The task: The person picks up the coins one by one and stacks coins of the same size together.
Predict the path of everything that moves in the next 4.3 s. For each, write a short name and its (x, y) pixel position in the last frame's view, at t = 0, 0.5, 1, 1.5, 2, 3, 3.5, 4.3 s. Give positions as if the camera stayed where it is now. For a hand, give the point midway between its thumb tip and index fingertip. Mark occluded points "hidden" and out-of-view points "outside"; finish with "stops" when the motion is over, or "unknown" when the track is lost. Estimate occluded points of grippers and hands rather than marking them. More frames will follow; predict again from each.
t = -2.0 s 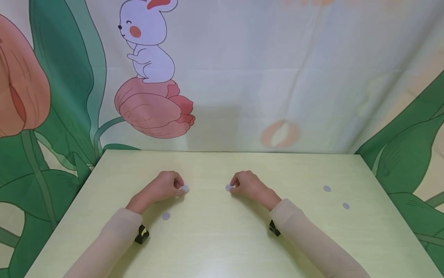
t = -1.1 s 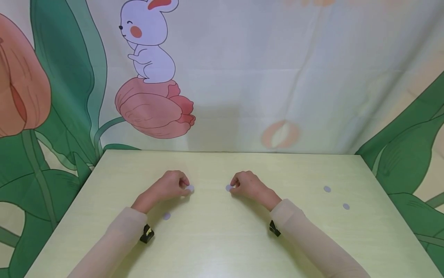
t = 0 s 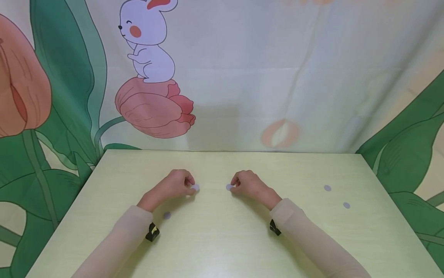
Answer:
large silver coin: (196, 187) (198, 187) (202, 187) (206, 187) (213, 187) (221, 188) (226, 185) (229, 185)
left hand: (192, 183) (194, 183) (197, 183) (202, 182) (209, 183) (215, 184) (219, 181) (223, 182)

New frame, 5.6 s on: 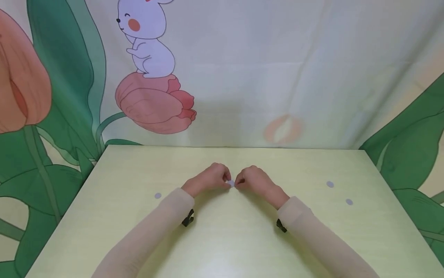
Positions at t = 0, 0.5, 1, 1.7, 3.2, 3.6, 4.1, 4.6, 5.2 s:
right hand: (230, 181) (231, 182) (231, 180) (248, 179) (315, 179) (313, 179) (310, 179) stops

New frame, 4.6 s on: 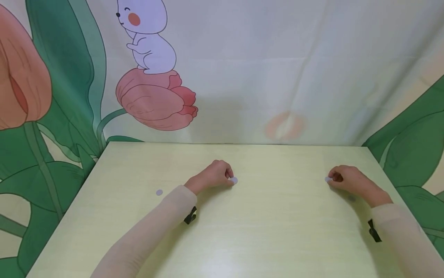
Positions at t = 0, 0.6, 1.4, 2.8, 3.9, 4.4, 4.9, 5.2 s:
medium silver coin: (329, 179) (328, 179) (317, 179) (296, 178) (282, 180) (273, 180) (269, 181) (264, 182)
right hand: (312, 177) (311, 177) (302, 176) (283, 173) (272, 175) (265, 175) (260, 176) (255, 177)

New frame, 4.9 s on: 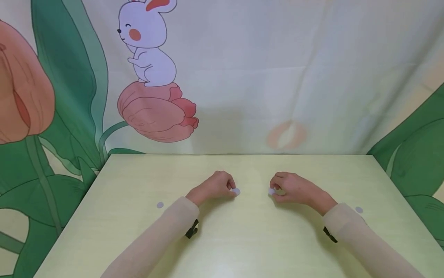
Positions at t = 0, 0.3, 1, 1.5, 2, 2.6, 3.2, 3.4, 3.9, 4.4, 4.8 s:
medium silver coin: (272, 192) (267, 192) (254, 192) (247, 191) stops
left hand: (228, 187) (229, 187) (228, 186) (228, 187) (228, 187) (228, 187) (229, 187) (228, 187) (228, 186) (182, 181) (157, 196)
right hand: (263, 187) (258, 187) (246, 186) (240, 187) stops

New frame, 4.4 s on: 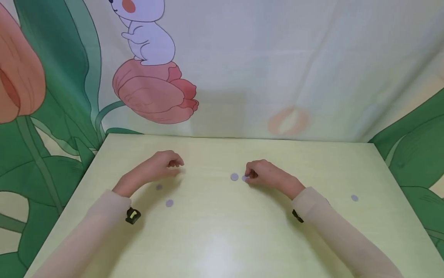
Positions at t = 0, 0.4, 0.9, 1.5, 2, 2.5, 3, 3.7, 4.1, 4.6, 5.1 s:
medium silver coin: (169, 203) (169, 203) (169, 203) (169, 201) (175, 202) (187, 193) (196, 190) (211, 186) (226, 185) (234, 182) (240, 180)
left hand: (181, 165) (157, 180) (168, 193) (170, 196) (174, 196) (184, 189) (192, 186) (206, 182) (221, 180) (228, 179) (233, 176)

